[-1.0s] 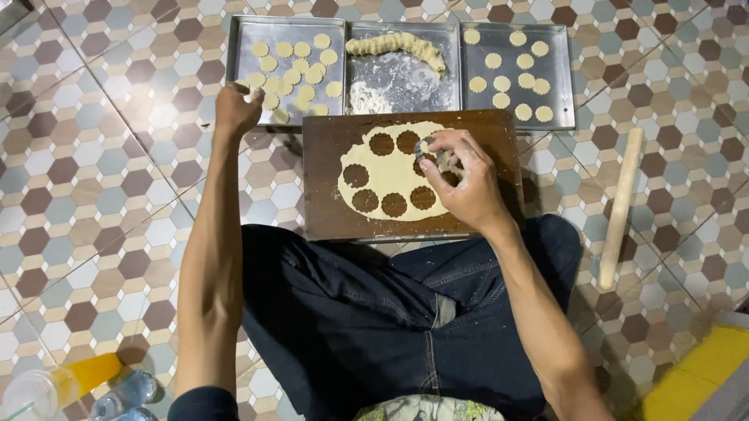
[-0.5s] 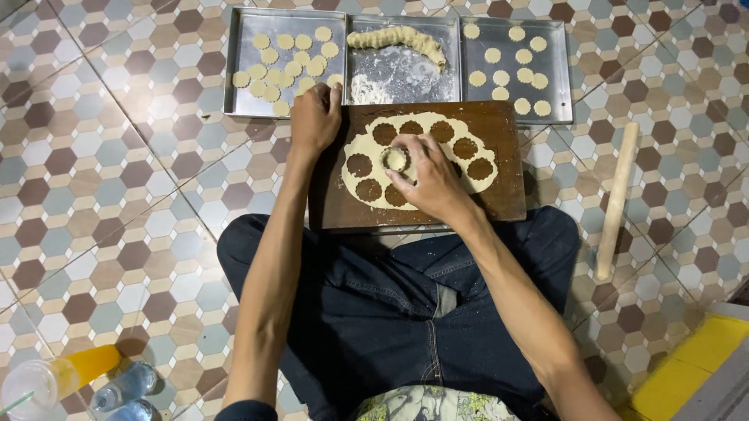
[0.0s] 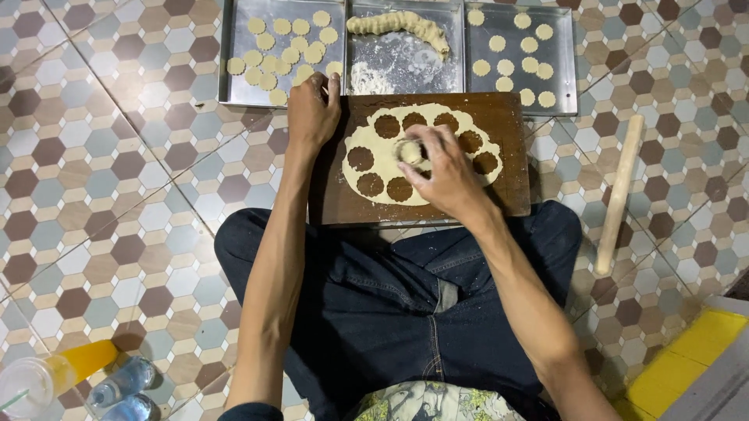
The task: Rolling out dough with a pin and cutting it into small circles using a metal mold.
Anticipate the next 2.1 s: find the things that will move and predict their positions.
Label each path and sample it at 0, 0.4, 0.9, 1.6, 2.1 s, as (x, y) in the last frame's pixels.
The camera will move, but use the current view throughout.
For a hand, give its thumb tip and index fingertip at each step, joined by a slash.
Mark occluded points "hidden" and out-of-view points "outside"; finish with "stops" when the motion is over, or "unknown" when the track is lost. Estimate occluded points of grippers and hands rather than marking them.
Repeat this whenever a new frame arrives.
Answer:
left hand: (335, 76)/(328, 80) (334, 78)/(331, 92) (338, 79)/(332, 86) (327, 70)/(328, 95) (326, 76)/(326, 98)
right hand: (403, 165)/(409, 131) (407, 163)/(412, 128) (405, 128)/(416, 104) (349, 137)/(361, 81) (345, 156)/(344, 92)

